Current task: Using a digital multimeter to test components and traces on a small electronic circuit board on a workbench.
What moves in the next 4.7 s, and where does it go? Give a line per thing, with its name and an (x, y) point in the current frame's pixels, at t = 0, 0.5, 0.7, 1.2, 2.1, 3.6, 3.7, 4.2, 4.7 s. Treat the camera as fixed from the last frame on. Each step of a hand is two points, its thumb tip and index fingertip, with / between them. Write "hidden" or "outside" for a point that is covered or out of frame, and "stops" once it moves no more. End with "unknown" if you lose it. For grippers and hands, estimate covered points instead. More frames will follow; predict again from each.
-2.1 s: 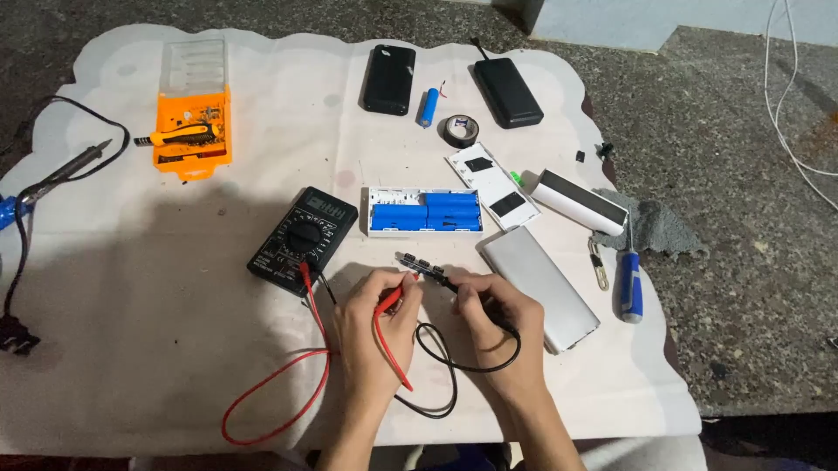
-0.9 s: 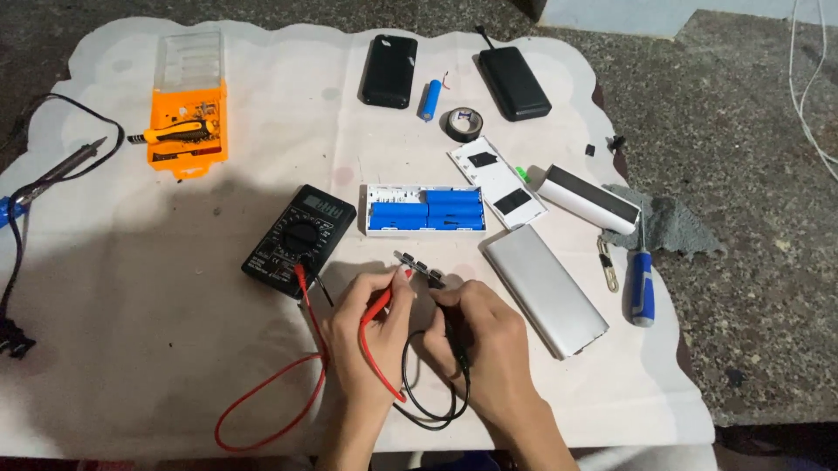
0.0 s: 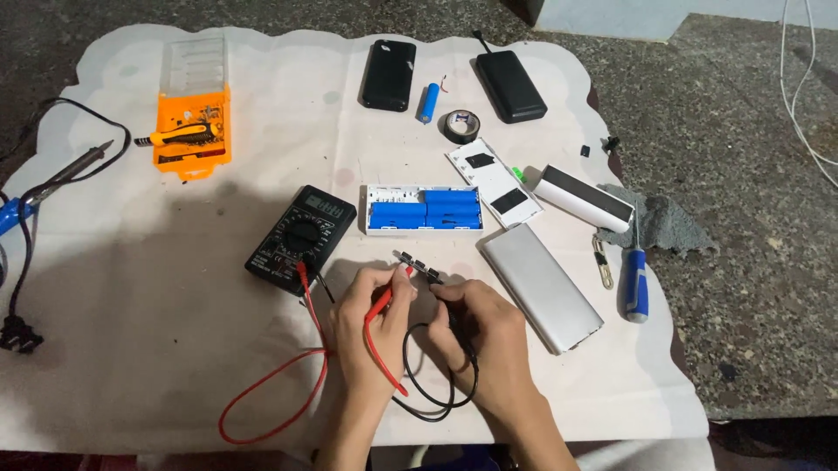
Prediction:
red multimeter probe: (385, 298) (385, 298) (385, 299) (385, 299) (386, 305) (369, 283) (368, 284) (376, 304) (398, 313)
black multimeter probe: (457, 318) (463, 312) (467, 306) (463, 302) (472, 307) (455, 320) stops
left hand: (403, 274)/(403, 286) (404, 274)/(398, 289) (403, 275)/(398, 287) (401, 276)/(398, 291) (406, 279)/(403, 295) (390, 274)/(391, 289) (392, 273)/(389, 288) (401, 288)/(397, 297) (414, 287)/(409, 299)

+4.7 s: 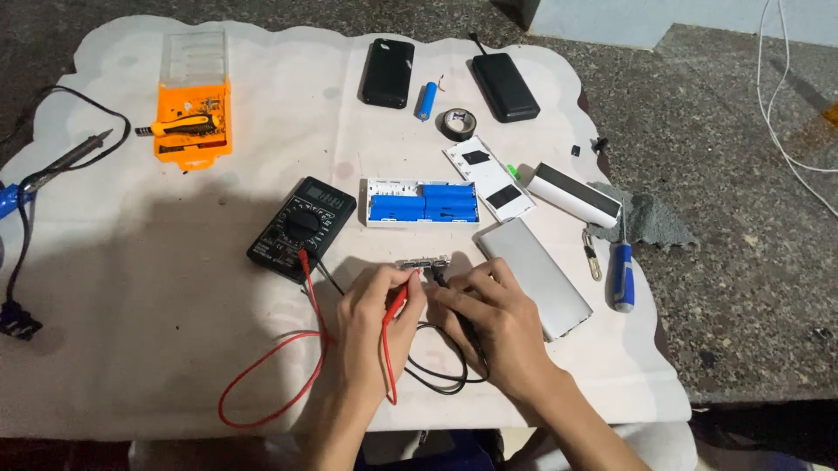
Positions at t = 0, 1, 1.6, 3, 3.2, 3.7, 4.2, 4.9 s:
small blue circuit board: (422, 264) (424, 261) (423, 266) (422, 245) stops
red multimeter probe: (398, 300) (356, 286) (373, 295) (372, 275) (378, 276) (379, 279) (386, 286) (388, 285)
black multimeter probe: (458, 307) (459, 299) (459, 304) (465, 293) (461, 287) (449, 291) stops
left hand: (414, 275)/(409, 286) (380, 268)/(385, 275) (397, 268)/(392, 269) (396, 260)/(396, 260) (401, 257)/(397, 263) (400, 262)/(398, 266) (407, 269)/(405, 271) (409, 270)/(404, 274)
right hand: (440, 306)/(428, 291) (445, 301)/(428, 281) (446, 302)/(440, 295) (455, 300)/(440, 274) (445, 290)/(440, 263) (435, 289)/(422, 269) stops

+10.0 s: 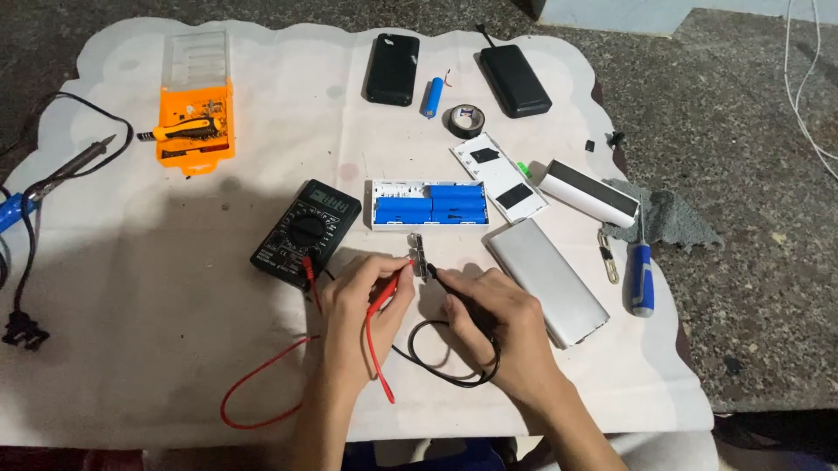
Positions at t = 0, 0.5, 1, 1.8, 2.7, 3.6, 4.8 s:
red multimeter probe: (386, 290) (389, 293) (392, 293) (393, 291) (392, 289) (377, 287) (369, 283)
black multimeter probe: (462, 298) (469, 298) (471, 297) (472, 294) (467, 298) (452, 295) (451, 246)
left hand: (409, 270)/(407, 267) (410, 274)/(408, 272) (412, 276)/(410, 275) (413, 275)/(409, 278) (412, 273)/(409, 277) (399, 265)/(395, 261) (385, 260)/(383, 261)
right hand: (449, 303)/(439, 273) (454, 300)/(444, 277) (459, 296)/(447, 275) (462, 292)/(451, 272) (453, 293)/(440, 276) (444, 292)/(426, 276) (446, 226)/(440, 269)

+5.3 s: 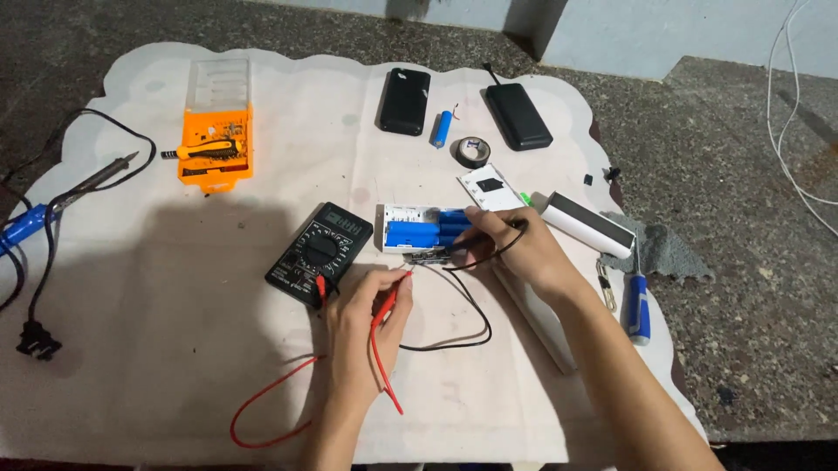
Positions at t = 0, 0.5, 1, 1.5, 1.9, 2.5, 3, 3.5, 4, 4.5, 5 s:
red multimeter probe: (389, 300) (400, 289) (405, 286) (405, 282) (404, 284) stops
black multimeter probe: (479, 238) (480, 243) (481, 249) (487, 257) (482, 261) (474, 255) (483, 263) (496, 278) (496, 278) (493, 282) (483, 287)
left hand: (408, 281)/(405, 279) (418, 278)/(414, 264) (422, 279)/(420, 264) (425, 272)/(421, 259) (427, 273)/(421, 261) (418, 273)/(414, 262) (419, 275)/(415, 262) (424, 277)/(418, 264) stops
right hand: (466, 209)/(457, 245) (468, 221)/(481, 261) (472, 228)/(477, 265) (479, 235)/(476, 262) (472, 236)/(474, 270) (460, 236)/(476, 267) (478, 241)/(483, 276) (485, 256)/(489, 290) (491, 258)/(490, 284) (490, 261)/(491, 293) (481, 276)/(489, 299)

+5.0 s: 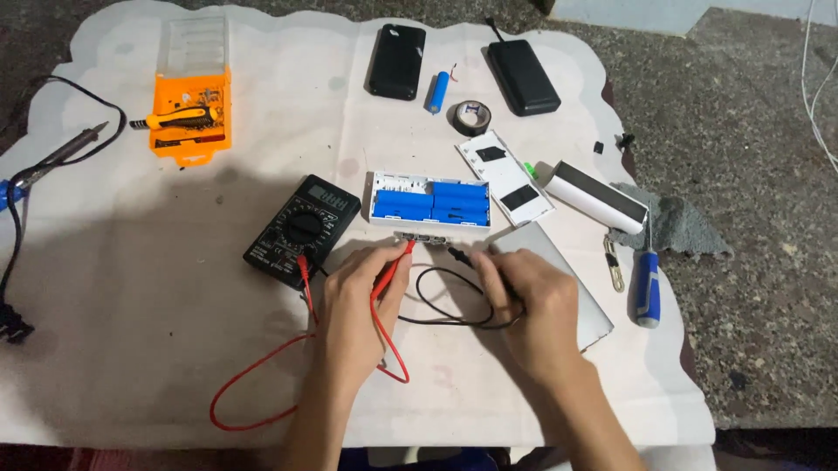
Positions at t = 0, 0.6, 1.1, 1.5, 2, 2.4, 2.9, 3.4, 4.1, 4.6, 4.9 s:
red multimeter probe: (390, 271) (390, 272) (390, 274) (386, 278) (383, 277) (379, 279) (375, 288) (378, 286) (381, 285) stops
black multimeter probe: (479, 268) (477, 284) (475, 284) (476, 289) (485, 287) (469, 285) (465, 291) (466, 295) (467, 297) (455, 300) (457, 299)
left hand: (414, 257)/(410, 245) (406, 262)/(410, 251) (407, 262)/(409, 254) (408, 263)/(408, 254) (400, 259)/(401, 258) (397, 261)/(396, 255) (388, 272)/(393, 275) (393, 274)/(395, 272) (402, 268)/(403, 270) (404, 270)/(406, 267) (410, 273)/(410, 265)
right hand: (476, 255)/(485, 281) (465, 287)/(469, 277) (467, 289)/(468, 274) (466, 287)/(467, 285) (482, 284)/(479, 286) (462, 291)/(459, 267) (460, 295)/(454, 279) (461, 295)/(457, 289) (461, 299)/(457, 295) (451, 299)/(449, 294) (453, 296)/(451, 296)

